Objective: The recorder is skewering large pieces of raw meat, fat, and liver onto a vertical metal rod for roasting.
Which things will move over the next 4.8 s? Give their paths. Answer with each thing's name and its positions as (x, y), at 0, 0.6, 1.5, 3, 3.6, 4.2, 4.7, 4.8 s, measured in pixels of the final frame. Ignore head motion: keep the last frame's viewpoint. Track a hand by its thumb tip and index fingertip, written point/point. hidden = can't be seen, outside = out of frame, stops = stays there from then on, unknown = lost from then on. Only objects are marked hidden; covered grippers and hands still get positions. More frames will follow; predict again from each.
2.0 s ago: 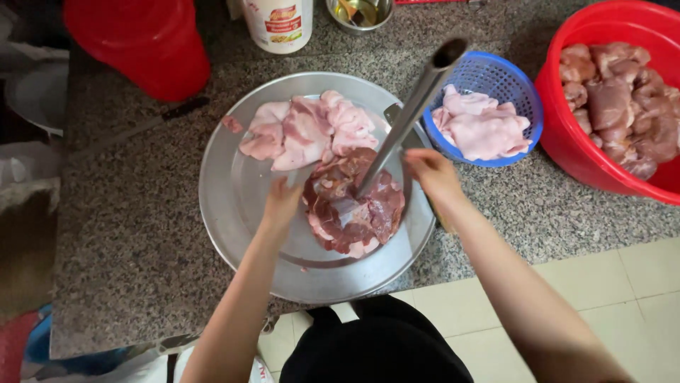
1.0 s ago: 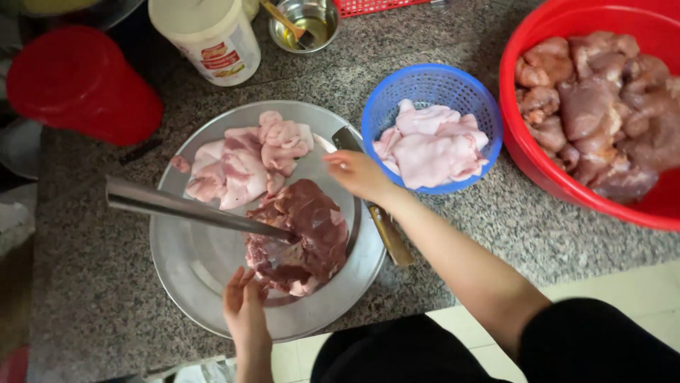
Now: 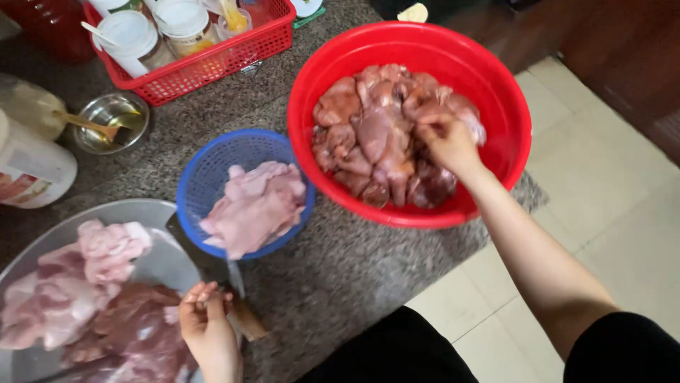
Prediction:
flat slab of dark red meat: (430, 186) (430, 186) (430, 186) (427, 152) (426, 178) (443, 158) (391, 99) (347, 133)
large thick chunk of raw meat: (380, 133) (391, 137) (545, 86) (445, 159) stops
left hand: (215, 294)/(204, 284) (333, 198)/(329, 179) (385, 148)/(382, 138) (381, 151)/(377, 142) (379, 152)/(375, 144) (380, 157)/(380, 147) (378, 165)/(369, 152) (345, 189)/(346, 164)
right hand: (421, 130)/(419, 128) (385, 139)/(392, 131) (575, 54)/(577, 45) (427, 120)/(424, 126) (447, 195)/(434, 155) (440, 138)/(439, 135) (412, 77)/(389, 75) (359, 111)/(332, 107)

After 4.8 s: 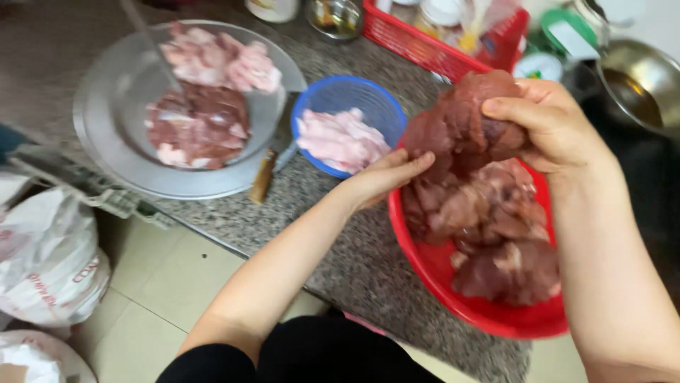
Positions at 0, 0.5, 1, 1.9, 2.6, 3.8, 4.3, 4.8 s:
flat slab of dark red meat: (465, 126) (111, 80) (35, 34) outside outside outside outside outside
large knife with wooden handle: (274, 147) (274, 147) (274, 147) (274, 147) (274, 147) outside outside outside
left hand: (424, 160)/(437, 156) (81, 58)/(79, 43) outside outside outside outside outside outside
right hand: (493, 110)/(478, 95) (164, 48)/(169, 52) (107, 62)/(86, 56) outside outside (25, 68)/(38, 30) outside outside

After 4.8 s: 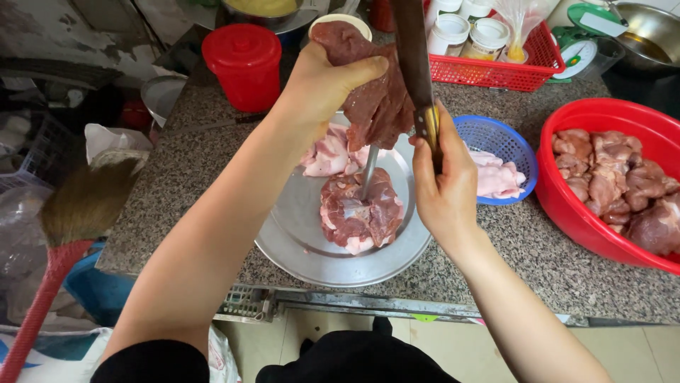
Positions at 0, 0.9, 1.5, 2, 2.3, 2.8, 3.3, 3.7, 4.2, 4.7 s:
flat slab of dark red meat: (374, 90) (364, 86) (371, 89) (367, 87) (385, 75) (365, 108) (376, 144) (369, 161) (363, 200) (354, 203)
large knife with wooden handle: (419, 80) (416, 98) (423, 88) (415, 100) (484, 95) (425, 183) (413, 192) stops
left hand: (375, 65)/(372, 57) (371, 67)/(359, 50) (372, 65)/(374, 55) (365, 66)/(360, 56) (383, 38)/(390, 27) (380, 71)/(382, 63) (389, 116)/(400, 101) (356, 149)/(338, 131) (339, 178)/(332, 173) (343, 195)/(304, 182)
right hand: (421, 149)/(435, 104) (421, 177)/(430, 137) (436, 159)/(445, 120) (435, 182)/(448, 142) (465, 174)/(477, 146) (438, 218)/(443, 198) (412, 148)/(389, 160) (406, 131)/(396, 138) (383, 164)/(385, 160) (368, 193)/(383, 175)

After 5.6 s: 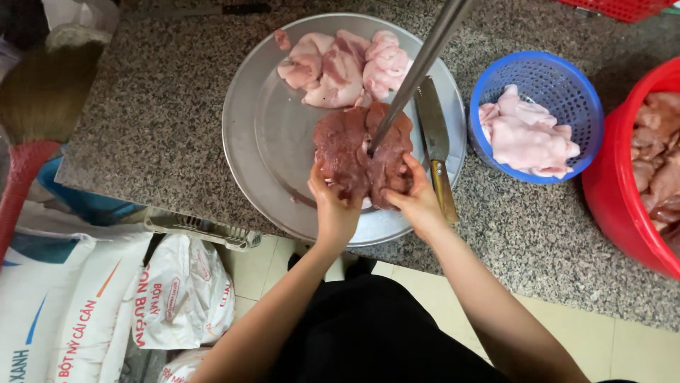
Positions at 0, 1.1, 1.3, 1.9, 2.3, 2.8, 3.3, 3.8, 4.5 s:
flat slab of dark red meat: (363, 152) (368, 141) (373, 142) (366, 146) stops
narrow piece of pale pork fat: (526, 109) (526, 109) (526, 109) (519, 99) (540, 95) (601, 86) (541, 143) (417, 197) (310, 101)
left hand: (360, 194)/(320, 160) (368, 182)/(379, 159) (373, 175)/(379, 154) (361, 187)/(364, 176) (368, 193)/(375, 181) (413, 204)/(422, 189) (528, 202)/(532, 141) (431, 229)/(428, 192) (329, 130)/(314, 89)
right hand: (379, 192)/(406, 155) (389, 173)/(392, 149) (411, 163)/(407, 150) (556, 117)/(536, 100) (566, 98)/(562, 91) (660, 63)/(674, 71) (615, 107)/(607, 134) (479, 190)/(474, 197) (570, 111)/(559, 104)

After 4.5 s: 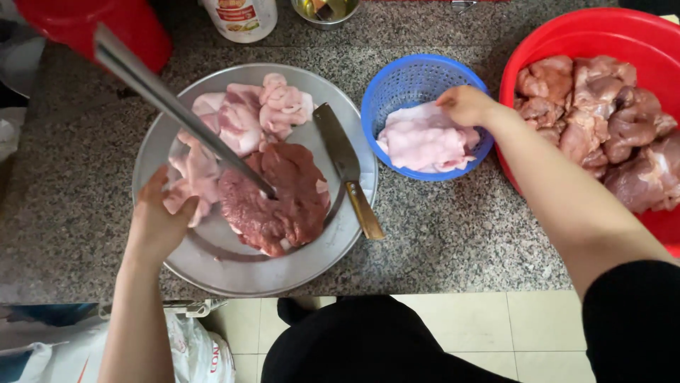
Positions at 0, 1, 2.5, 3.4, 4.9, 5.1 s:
large knife with wooden handle: (347, 170) (347, 170) (347, 170) (347, 170) (339, 177) (309, 127)
narrow piece of pale pork fat: (195, 173) (183, 209) stops
broad sheet of pale pork fat: (425, 139) (420, 140) (369, 140) (302, 202) (113, 138) (115, 126)
left hand: (193, 206)/(169, 172) (276, 242)/(265, 220) (308, 176)/(354, 183) (219, 223)/(233, 180) (5, 95)/(64, 69) (18, 100)/(64, 74)
right hand: (447, 113)/(438, 108) (422, 101)/(421, 103) (381, 87)/(371, 94) (360, 169)/(336, 159) (342, 212)/(349, 185) (327, 219)/(328, 184)

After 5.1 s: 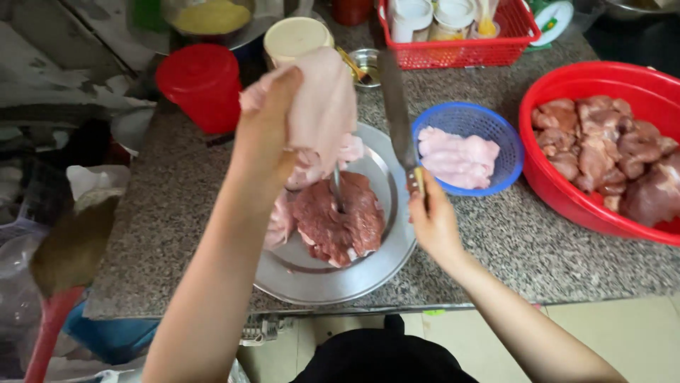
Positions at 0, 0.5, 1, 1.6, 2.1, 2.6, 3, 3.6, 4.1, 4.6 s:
large knife with wooden handle: (402, 128) (374, 104) (345, 69) (429, 104) (399, 177) (393, 188) stops
broad sheet of pale pork fat: (317, 103) (323, 111) (320, 111) (322, 108) (328, 147) (335, 143) (329, 201) (324, 208) (317, 211) (314, 211)
left hand: (290, 78)/(302, 71) (311, 86)/(313, 84) (310, 99)/(320, 87) (294, 74)/(310, 64) (319, 106)/(332, 108) (319, 112)/(328, 120) (300, 177)/(297, 191) (316, 227)/(296, 229) (304, 239)/(286, 237) (298, 245)/(285, 229)
right hand: (415, 198)/(415, 170) (424, 209)/(422, 163) (370, 157)/(368, 105) (428, 192)/(438, 153) (419, 216)/(414, 191) (367, 180)/(338, 185) (356, 190)/(350, 190) (355, 204)/(365, 182) (354, 217)/(353, 200) (350, 221)/(342, 211)

